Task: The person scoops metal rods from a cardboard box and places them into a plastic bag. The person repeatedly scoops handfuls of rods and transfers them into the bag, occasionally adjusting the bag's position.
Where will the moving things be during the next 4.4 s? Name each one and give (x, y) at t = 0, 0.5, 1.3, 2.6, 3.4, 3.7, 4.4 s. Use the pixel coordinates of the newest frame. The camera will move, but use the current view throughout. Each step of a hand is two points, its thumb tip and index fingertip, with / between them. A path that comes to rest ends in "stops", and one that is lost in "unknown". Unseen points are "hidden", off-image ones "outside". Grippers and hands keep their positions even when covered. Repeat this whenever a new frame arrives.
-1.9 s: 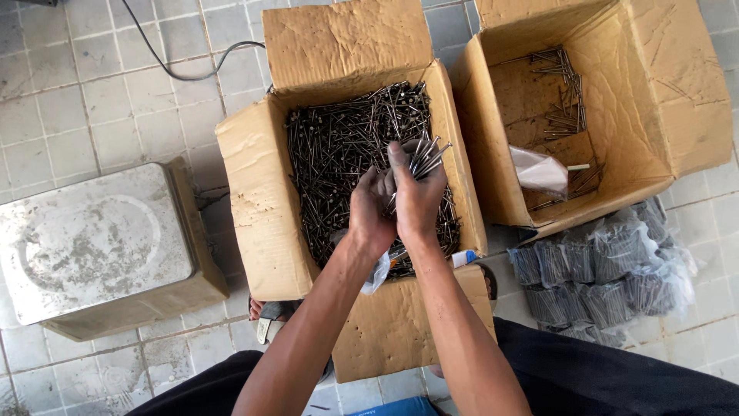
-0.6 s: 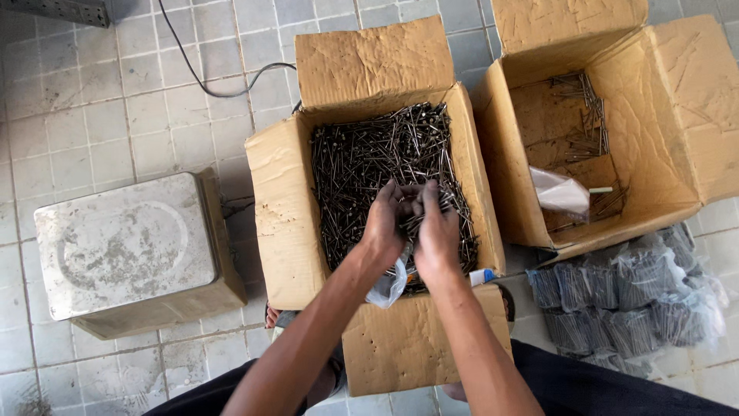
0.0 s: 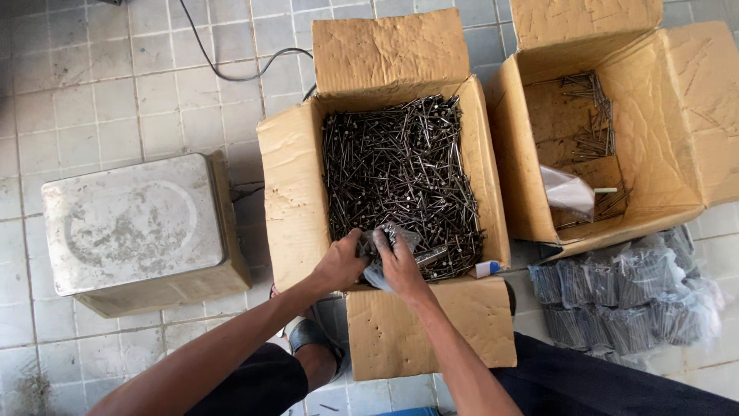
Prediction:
left hand: (370, 262)/(365, 247) (370, 253)/(370, 241) (378, 261)/(377, 248) (368, 270)/(367, 258) (355, 279)/(363, 265) (356, 271)/(360, 263) (356, 279)/(360, 265)
right hand: (382, 234)/(379, 247) (388, 262)/(382, 251) (390, 252)/(395, 265) (428, 249)/(424, 238) (367, 234)/(354, 188) (382, 239)/(351, 215) (381, 228)/(357, 221)

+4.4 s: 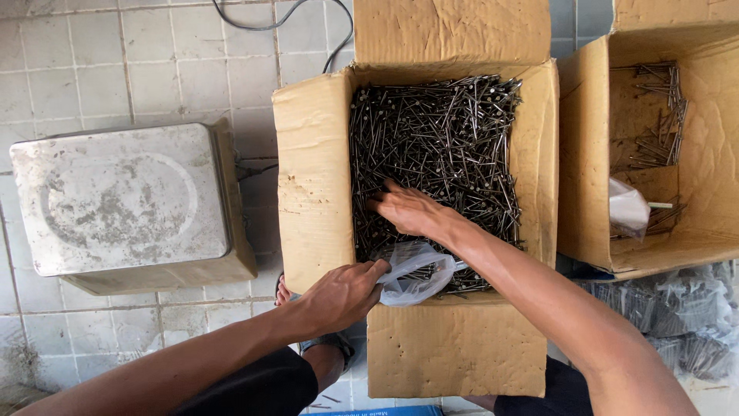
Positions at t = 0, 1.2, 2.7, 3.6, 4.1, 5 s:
handful of metal nails: hidden hidden (403, 210) (443, 182) (449, 183) (452, 195)
left hand: (379, 294)/(384, 278) (378, 290)/(385, 271) (382, 286)/(385, 268) (406, 147)/(448, 158) (449, 156)/(456, 141) (464, 169)/(467, 164)
right hand: (403, 224)/(376, 214) (390, 226)/(380, 222) (414, 218)/(407, 215) (451, 194)/(452, 183) (446, 201)/(437, 193) (430, 210)/(423, 204)

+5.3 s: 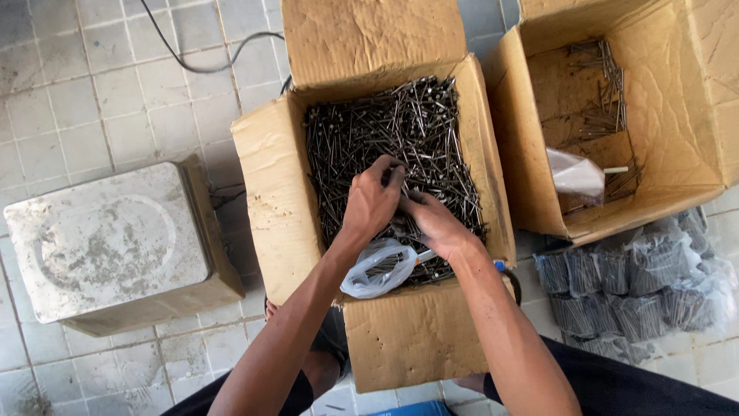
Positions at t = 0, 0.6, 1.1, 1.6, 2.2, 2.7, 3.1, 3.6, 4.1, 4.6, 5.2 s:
handful of metal nails: (405, 194) (422, 211) (368, 236) (368, 263) hidden hidden hidden hidden hidden hidden hidden
utility knife with orange end: (425, 255) (425, 255) (425, 255) (425, 255) (425, 255) (425, 255) (425, 255) (425, 255) (425, 255) (425, 255) (444, 246)
left hand: (399, 173)/(404, 169) (371, 268)/(359, 241) (362, 261)/(363, 255) (360, 275)/(358, 260) (358, 278)/(359, 260) (362, 284)/(366, 261) (364, 285)/(364, 265) (364, 282)/(358, 264) (360, 287)/(355, 276) (352, 274)/(348, 265) (353, 271)/(349, 257)
right hand: (389, 201)/(383, 206) (402, 204)/(419, 222) (361, 238)/(359, 247) (377, 280)/(367, 264) (373, 266)/(380, 278) (370, 270)/(373, 279) (375, 270)/(379, 275) (406, 273)/(417, 239) (409, 286)/(407, 277) (419, 249)/(406, 231) (458, 263)/(450, 238)

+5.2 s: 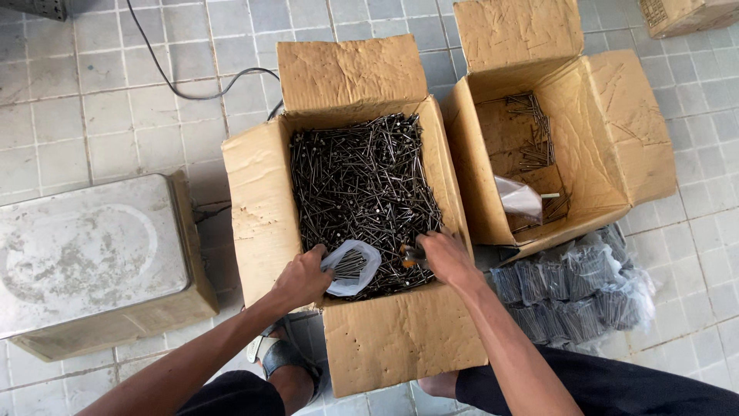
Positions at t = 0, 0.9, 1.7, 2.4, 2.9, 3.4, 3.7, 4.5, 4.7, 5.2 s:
handful of metal nails: hidden hidden hidden hidden hidden hidden hidden (391, 150) (393, 161) (386, 178)
utility knife with orange end: (413, 257) (426, 264) stops
left hand: (332, 276)/(328, 265) (339, 268)/(334, 254) (335, 208)/(334, 207) (339, 204)/(336, 203) (339, 203)/(337, 201) (338, 201)/(336, 200) (337, 201)/(336, 199) (341, 190)/(341, 191) (349, 167)/(353, 186) (334, 180)/(373, 199)
right hand: (426, 270)/(419, 249) (395, 217)/(390, 210) (384, 153)/(372, 138) (382, 156)/(375, 141) (380, 164)/(373, 143) (384, 152)/(373, 147) (384, 156)/(375, 149) (403, 156)/(401, 146) (402, 159)/(400, 159) (394, 174)/(392, 177)

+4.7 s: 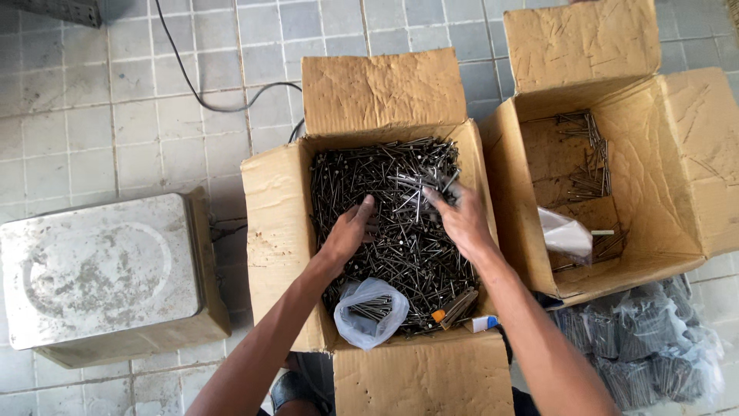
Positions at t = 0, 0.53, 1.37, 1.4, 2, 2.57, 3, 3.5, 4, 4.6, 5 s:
handful of metal nails: (423, 192) (414, 210) (417, 212) (417, 213) (423, 215) (432, 215) (439, 223) (425, 249) (423, 244) (433, 239) (431, 236)
left hand: (373, 201)/(377, 216) (356, 208)/(399, 227) (391, 197)/(408, 198) (394, 196)/(409, 196) (405, 199)/(406, 198) (428, 205)/(424, 199) (432, 196)/(444, 190) (456, 194)/(451, 195) (415, 208)/(421, 211) (420, 251)/(427, 244) (427, 266)/(422, 255)
right hand: (433, 192)/(431, 189) (423, 211)/(421, 212) (427, 218)/(430, 210) (427, 218)/(431, 211) (429, 219)/(458, 184) (433, 218)/(426, 202) (448, 218)/(414, 210) (413, 234)/(404, 227) (424, 231)/(420, 233) (432, 225)/(428, 223) (436, 216)/(429, 225)

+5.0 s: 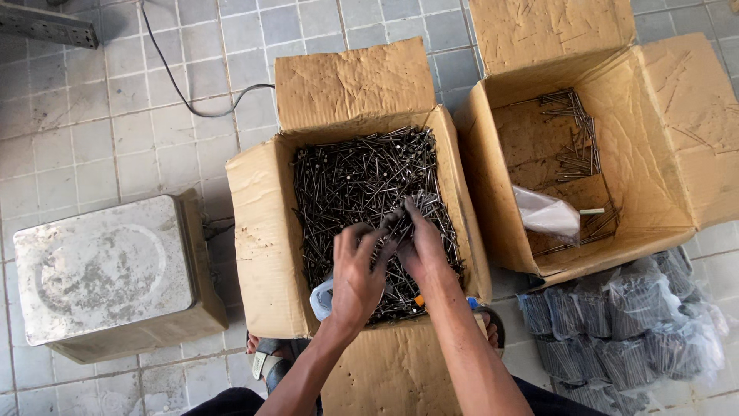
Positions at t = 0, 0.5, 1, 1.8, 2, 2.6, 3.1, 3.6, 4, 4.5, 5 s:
translucent plastic bag: (324, 299) (324, 299) (324, 299) (324, 299) (324, 299) (324, 299) (324, 299) (324, 299) (324, 299) (347, 309) (338, 298)
handful of metal nails: (398, 222) (409, 202) (415, 212) (422, 205) (426, 207) (430, 208) (420, 209) (421, 213) (412, 229) (396, 275) (343, 277)
left hand: (390, 249)/(387, 239) (375, 217)/(404, 224) (380, 218)/(412, 223) (381, 195)/(417, 198) (378, 192)/(415, 194) (376, 187)/(416, 186) (380, 190)/(418, 192) (375, 183)/(417, 187) (375, 203)/(410, 207) (342, 290)/(332, 262) (335, 274)/(337, 269)
right hand: (405, 203)/(400, 212) (388, 202)/(386, 222) (414, 189)/(391, 206) (395, 198)/(389, 210) (399, 195)/(392, 201) (402, 199)/(404, 208) (385, 199)/(390, 201) (387, 205)/(393, 204) (406, 202)/(395, 219) (403, 245)/(402, 252) (330, 281)/(331, 283)

